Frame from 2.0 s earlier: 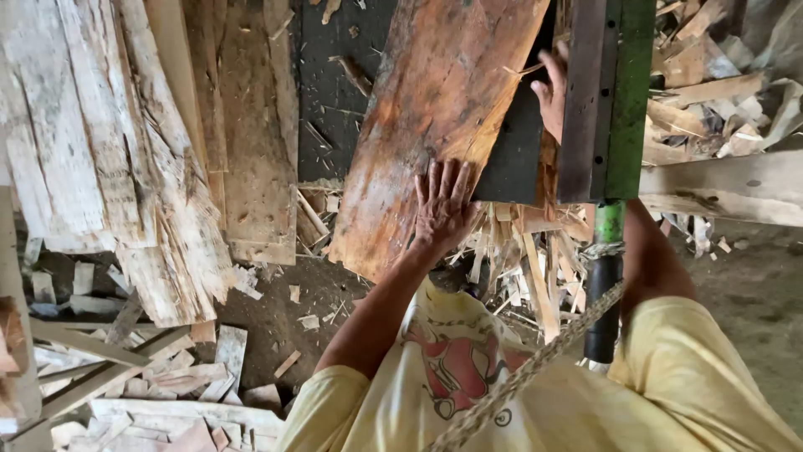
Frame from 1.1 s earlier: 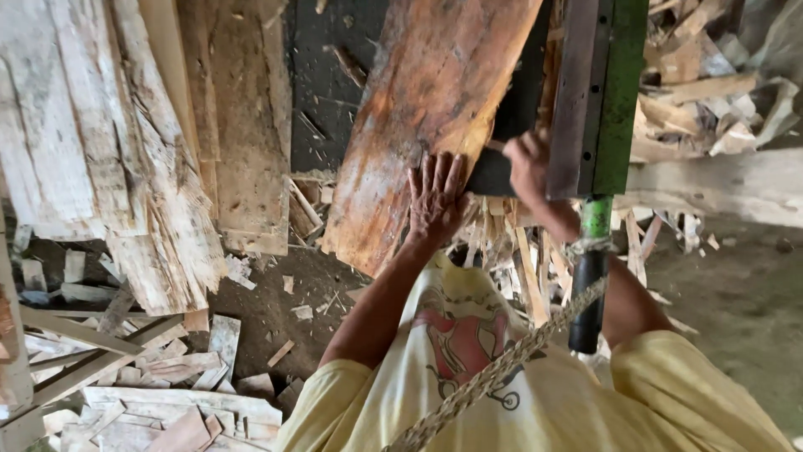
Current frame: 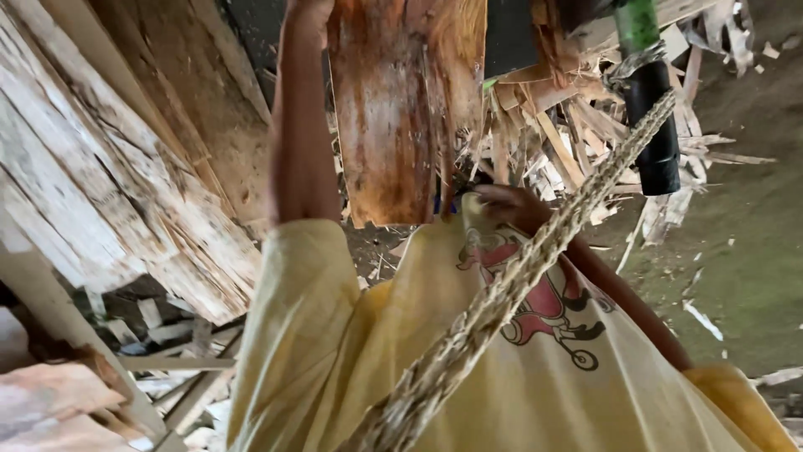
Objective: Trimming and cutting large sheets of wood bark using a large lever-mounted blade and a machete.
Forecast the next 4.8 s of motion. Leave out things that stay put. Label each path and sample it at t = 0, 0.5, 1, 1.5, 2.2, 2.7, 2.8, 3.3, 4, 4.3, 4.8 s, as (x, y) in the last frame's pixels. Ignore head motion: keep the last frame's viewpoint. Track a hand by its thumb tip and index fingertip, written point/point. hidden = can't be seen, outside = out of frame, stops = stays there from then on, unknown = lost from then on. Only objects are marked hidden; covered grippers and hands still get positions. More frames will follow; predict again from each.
reddish-brown bark sheet: (401, 82) (364, 69) (254, 38) (288, 41) (305, 99) (312, 110) (311, 108) (301, 115) (290, 96) (295, 140) (249, 146)
green lever blade with black handle: (630, 10) (630, 10) (630, 10) outside outside outside outside outside outside outside outside
braided rope: (521, 270) (521, 270) (521, 270) (521, 270) (400, 219) (345, 193) (339, 186) outside (315, 182) (303, 161) (303, 161)
right hand: (490, 213)/(486, 206) (527, 153)/(516, 140) (628, 161)/(618, 143) (603, 137)/(597, 119) (581, 78)/(596, 53) (574, 79)/(593, 51) (564, 84)/(583, 56) (601, 48)/outside (581, 81)/(596, 50) (629, 78)/(624, 42) (551, 145)/(566, 115)

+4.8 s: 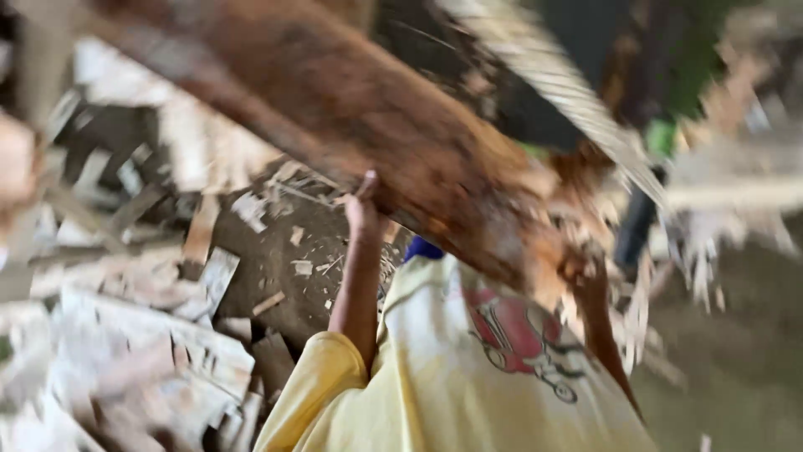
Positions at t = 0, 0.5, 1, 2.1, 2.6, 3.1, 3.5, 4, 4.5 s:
reddish-brown bark sheet: (333, 110) (304, 99) (28, 195) outside stops
wide pale mottled bark sheet: (101, 49) (101, 49) (101, 49) (101, 49) (101, 49) (101, 49) (101, 49) (102, 48) (80, 21)
left hand: (368, 172)/(367, 161) (260, 180)/(260, 168) outside (261, 237)/(259, 221) (183, 166)/(142, 154) (176, 150)/(171, 149) (164, 139)/(133, 133) (117, 145)/(115, 155) (100, 160)/(106, 163)
right hand: (555, 273)/(579, 257) (503, 252)/(517, 227) (112, 239)/(112, 174) (380, 258)/(381, 247) (297, 214)/(301, 201) (287, 220)/(292, 206) (264, 203)/(268, 190) (174, 142)/(186, 129) (158, 125)/(176, 119)

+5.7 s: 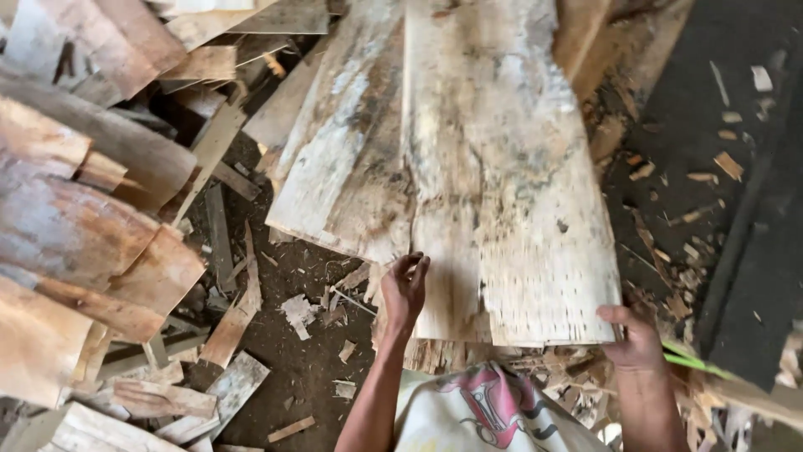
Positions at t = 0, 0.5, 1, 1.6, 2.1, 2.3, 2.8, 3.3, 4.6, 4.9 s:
wide pale mottled bark sheet: (483, 163) (520, 168) (528, 180) (515, 188) (508, 202) (504, 210) (514, 216) (522, 183) (586, 183) (544, 188)
left hand: (426, 261)/(420, 252) (572, 236)/(545, 200) (542, 219)/(533, 225) (505, 213)/(490, 202) (423, 250)/(406, 241) (415, 250)/(405, 242) (427, 227)/(422, 234) (443, 229)/(444, 224) (470, 270)/(495, 260) (463, 285)/(445, 270)
right hand: (595, 317)/(583, 295) (561, 301)/(577, 257) (517, 304)/(530, 258) (527, 285)/(522, 266) (581, 289)/(576, 259) (569, 289)/(588, 257) (478, 336)/(490, 269) (566, 240)/(603, 213) (497, 265)/(503, 221) (549, 273)/(569, 243)

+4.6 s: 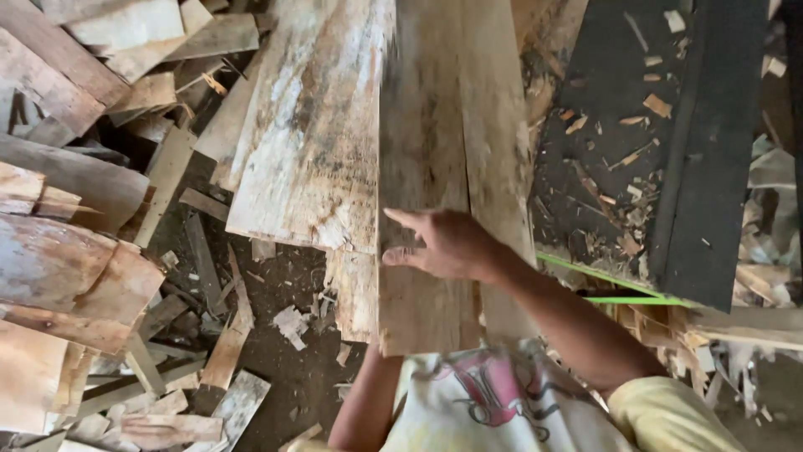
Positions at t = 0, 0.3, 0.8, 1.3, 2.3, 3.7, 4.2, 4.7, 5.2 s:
wide pale mottled bark sheet: (445, 163) (445, 171) (438, 165) (419, 163) (396, 204) (391, 177) (400, 175) (414, 172) (395, 169)
narrow pale bark sheet: hidden hidden hidden hidden (478, 191) (542, 165) (576, 167) (574, 172) (563, 149)
left hand: (396, 263)/(422, 249) (401, 278)/(387, 267) (437, 296)/(396, 258) (375, 292)/(366, 263) (369, 284)/(332, 254) (434, 258)/(407, 224) (487, 319)/(476, 266) (479, 303)/(483, 275) (372, 270)/(326, 267)
right hand: (399, 254)/(402, 212) (478, 250)/(491, 218) (443, 256)/(452, 236) (364, 249)/(367, 231) (408, 268)/(419, 228) (576, 238)/(577, 222) (641, 249)/(659, 225) (640, 258)/(654, 242) (606, 272)/(630, 248)

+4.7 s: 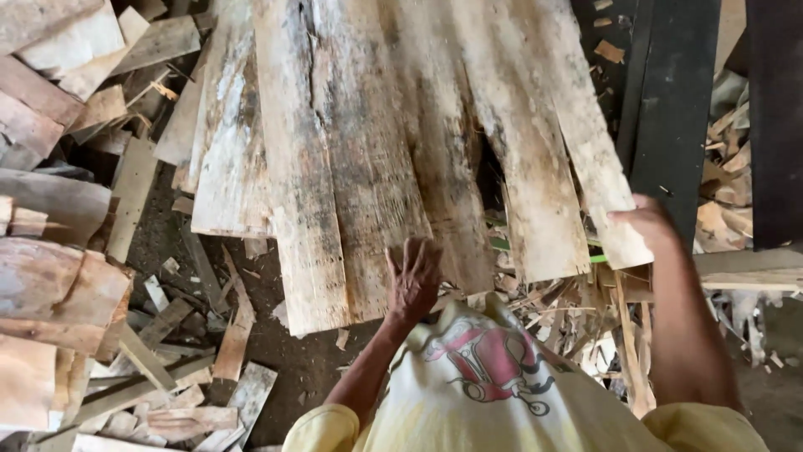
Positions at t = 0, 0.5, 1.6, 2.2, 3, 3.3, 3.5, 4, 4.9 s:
wide pale mottled bark sheet: (370, 151) (347, 150) (364, 152) (359, 151) (353, 148) (347, 149) (344, 149) (341, 139) (339, 159)
narrow pale bark sheet: (540, 132) (519, 110) (534, 145) (525, 123) (601, 81) (530, 90) (519, 89) (531, 82) (630, 124)
left hand: (438, 275)/(439, 248) (329, 254)/(283, 255) (449, 134)/(434, 101) (451, 130)/(433, 94) (449, 131)/(428, 97) (449, 132)/(427, 100) (446, 133)/(426, 102) (446, 135)/(425, 103) (454, 140)/(433, 109)
right hand: (607, 214)/(623, 196) (570, 232)/(593, 205) (484, 170)/(512, 133) (504, 166)/(504, 134) (623, 130)/(618, 99) (535, 155)/(528, 131) (514, 150)/(507, 117) (539, 145)/(530, 112) (648, 173)/(652, 174)

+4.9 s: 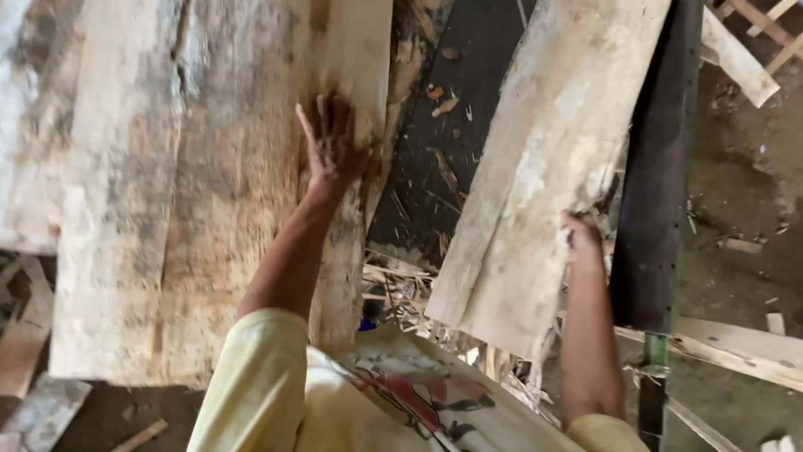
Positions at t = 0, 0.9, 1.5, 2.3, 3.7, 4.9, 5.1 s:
green lever blade with black handle: (659, 176) (659, 176) (659, 176) (659, 176) (659, 176) (654, 225) (662, 229)
wide pale mottled bark sheet: (220, 176) (246, 136) stops
narrow pale bark sheet: (558, 163) (506, 217) (546, 197) (581, 224) (522, 221) (545, 198) (542, 199)
left hand: (380, 158)/(358, 116) (413, 316)/(415, 311) (457, 310)/(460, 298) (507, 270)/(511, 254) (438, 323)/(439, 318) (484, 241)/(485, 235) (484, 239)/(485, 230)
right hand: (567, 217)/(570, 218) (508, 293)/(511, 283) (536, 306)/(543, 301) (579, 308)/(614, 279) (529, 371)/(522, 361) (638, 387)/(637, 372) (641, 386)/(647, 368)

